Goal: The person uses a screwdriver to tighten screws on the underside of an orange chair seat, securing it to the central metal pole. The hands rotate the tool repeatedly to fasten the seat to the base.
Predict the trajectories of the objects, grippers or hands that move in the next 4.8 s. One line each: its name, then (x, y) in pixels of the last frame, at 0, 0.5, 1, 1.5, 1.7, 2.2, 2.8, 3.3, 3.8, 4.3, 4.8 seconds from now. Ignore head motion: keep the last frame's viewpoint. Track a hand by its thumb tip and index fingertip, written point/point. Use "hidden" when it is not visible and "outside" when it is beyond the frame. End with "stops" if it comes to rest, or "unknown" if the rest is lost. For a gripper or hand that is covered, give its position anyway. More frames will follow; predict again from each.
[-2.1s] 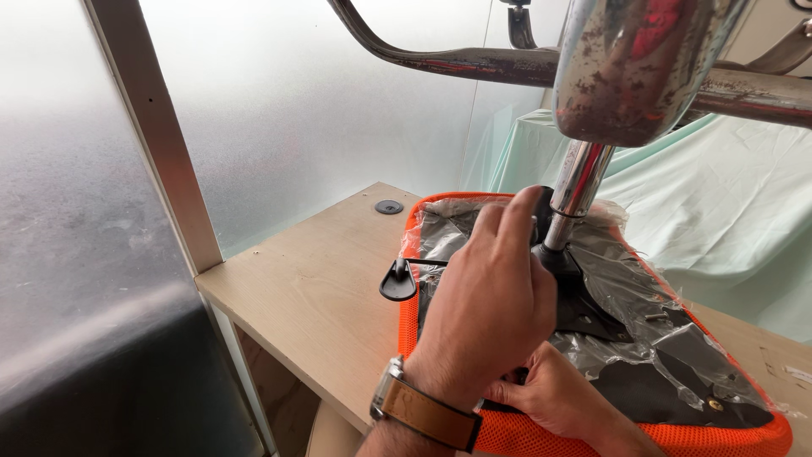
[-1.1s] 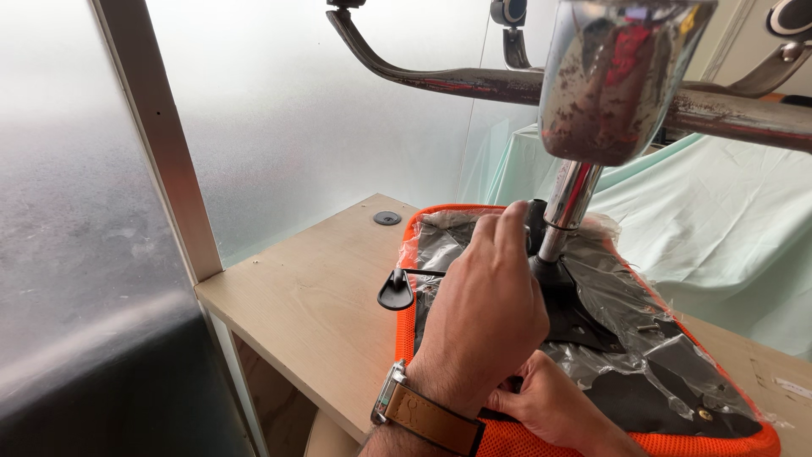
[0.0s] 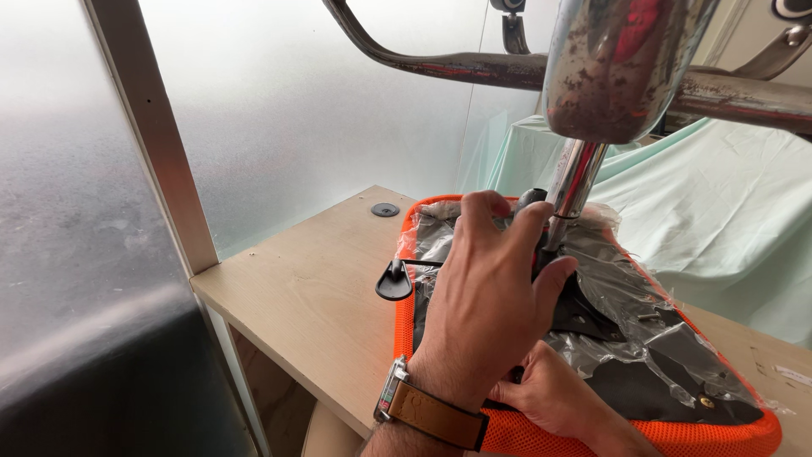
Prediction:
red and black screwdriver: (534, 260) (525, 257) (516, 251) (520, 251) (524, 252) (526, 246) (523, 254) (521, 250) stops
left hand: (563, 262)/(540, 205) (549, 261)/(529, 208) (535, 252)/(516, 203) (530, 254)/(520, 213) (522, 264)/(533, 202) (528, 254)/(533, 202) (539, 265)/(526, 209) (536, 257)/(515, 223) (532, 255)/(526, 209) (532, 257)/(525, 204) (523, 256)/(526, 204)

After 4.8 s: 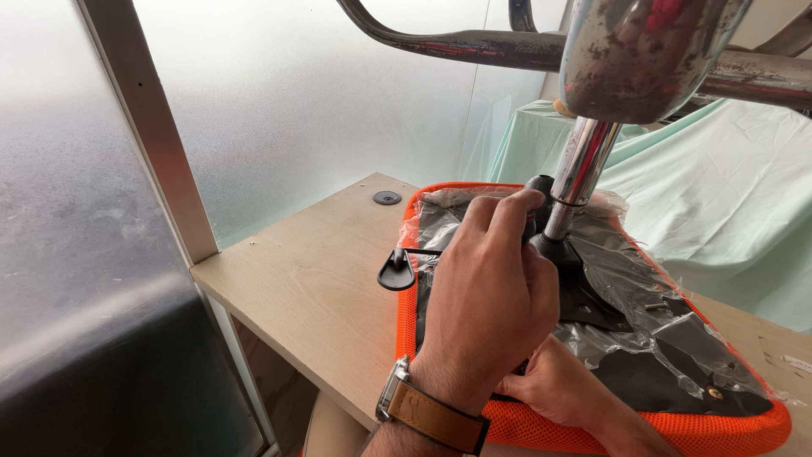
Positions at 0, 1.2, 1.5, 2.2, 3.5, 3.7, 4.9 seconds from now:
left hand: (531, 246)/(535, 191) (537, 247)/(532, 198) (541, 244)/(520, 194) (529, 247)/(532, 193) (542, 252)/(528, 193) (551, 263)/(556, 187) (540, 247)/(537, 192)

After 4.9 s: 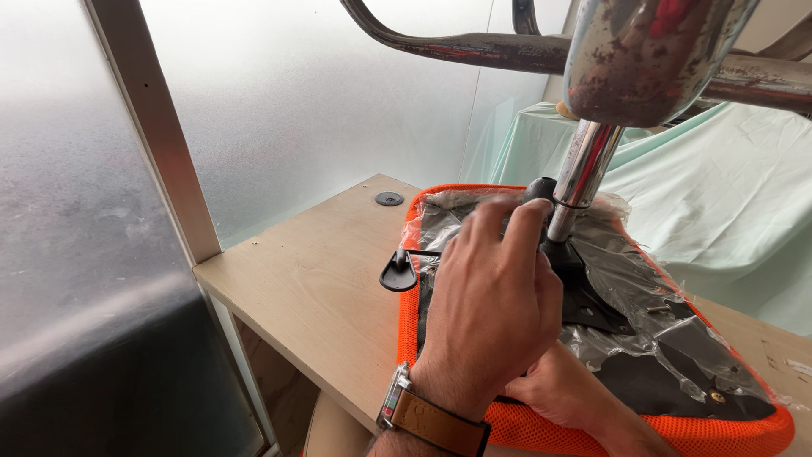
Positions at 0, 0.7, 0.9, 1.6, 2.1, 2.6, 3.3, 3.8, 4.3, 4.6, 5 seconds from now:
red and black screwdriver: (542, 241) (532, 258) (527, 240) (540, 242) (528, 238) (525, 234) (528, 242) (529, 243) (530, 238) (531, 260) (525, 254)
left hand: (543, 249)/(540, 194) (551, 265)/(531, 202) (533, 252)/(537, 186) (535, 255)/(541, 195) (528, 260)/(521, 208) (524, 259)/(519, 215) (537, 246)/(527, 207) (529, 254)/(526, 206) (531, 250)/(539, 197) (545, 252)/(532, 202) (544, 253)/(520, 200)
right hand: (488, 381)/(480, 356) (486, 386)/(483, 381) (483, 381)/(476, 371) (487, 380)/(478, 352) (489, 384)/(479, 366) stops

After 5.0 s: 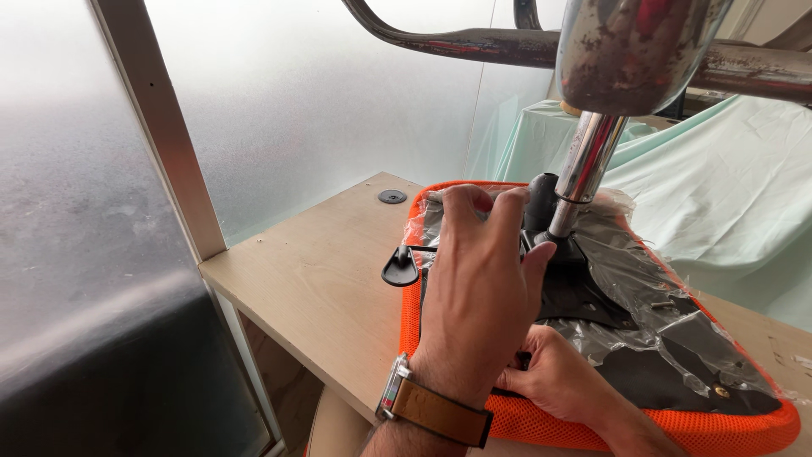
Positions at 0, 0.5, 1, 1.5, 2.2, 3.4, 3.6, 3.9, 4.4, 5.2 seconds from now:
left hand: (541, 248)/(517, 196) (537, 244)/(519, 196) (533, 249)/(528, 196) (514, 255)/(518, 183) (550, 258)/(526, 202) (528, 252)/(522, 187) (565, 267)/(528, 198) (524, 251)/(517, 191) (536, 260)/(540, 195) (539, 253)/(527, 195)

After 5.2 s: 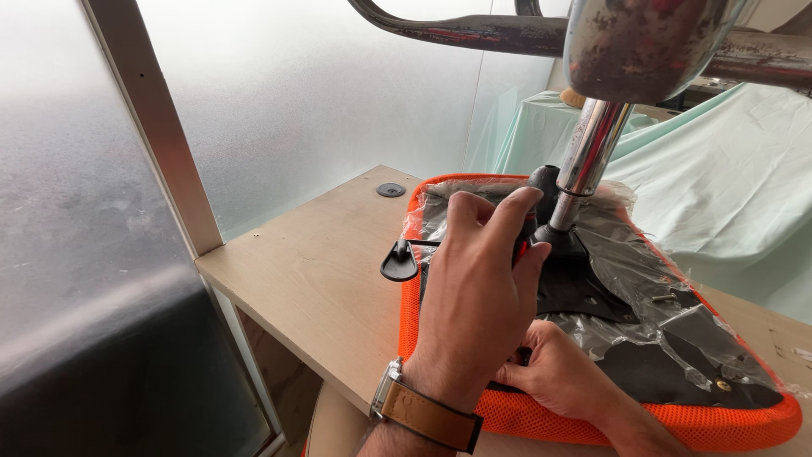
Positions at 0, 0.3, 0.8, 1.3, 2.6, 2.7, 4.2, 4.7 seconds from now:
red and black screwdriver: (521, 249) (534, 247) (531, 248) (563, 250) (569, 249) (570, 247) (612, 231) (635, 225)
small metal screw: (666, 298) (666, 298) (666, 298) hidden (636, 307) (631, 305) (625, 301) (635, 309)
left hand: (543, 248)/(531, 188) (544, 254)/(543, 190) (550, 255)/(549, 184) (568, 269)/(583, 190) (583, 263)/(588, 194) (584, 260)/(589, 192) (629, 239)/(628, 177) (656, 203)/(639, 148)
right hand: (483, 369)/(480, 365) (487, 369)/(479, 345) (488, 372)/(481, 361) (660, 313)/(647, 291) (637, 308)/(638, 293) (635, 305)/(632, 289) (634, 311)/(633, 287) (628, 319)/(630, 299)

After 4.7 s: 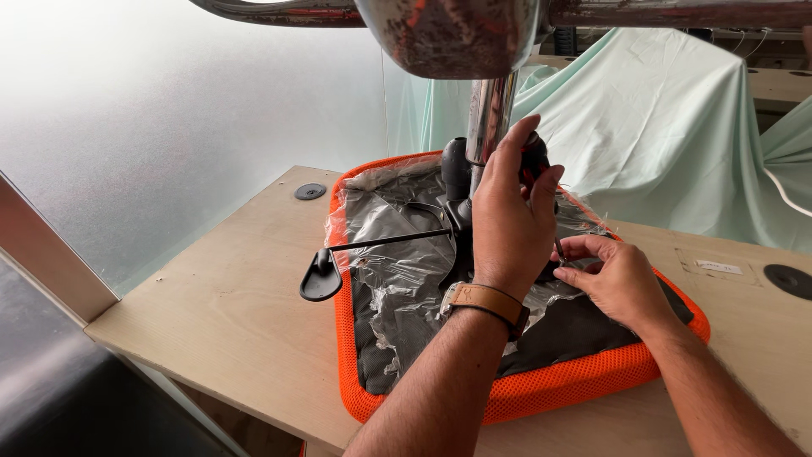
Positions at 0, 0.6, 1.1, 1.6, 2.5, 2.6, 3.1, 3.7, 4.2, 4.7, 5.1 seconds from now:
red and black screwdriver: (543, 190) (560, 188) (556, 185) (561, 183) (575, 178) (574, 178) (571, 182) stops
left hand: (557, 164)/(531, 112) (576, 172)/(566, 115) (575, 169)/(561, 114) (572, 156)/(565, 101) (615, 138)/(590, 99) (605, 134)/(594, 94) (592, 134)/(594, 76) (583, 132)/(589, 86) (618, 134)/(601, 101) (604, 145)/(592, 103) (598, 144)/(585, 104)
right hand: (559, 273)/(559, 253) (551, 273)/(557, 267) (552, 273)/(555, 267) (551, 269)/(550, 266) (547, 271)/(557, 269) (547, 270)/(558, 269) (543, 273)/(561, 272) (546, 265)/(557, 265) (548, 265)/(549, 261) (547, 269)/(547, 262) (545, 268)/(555, 267)

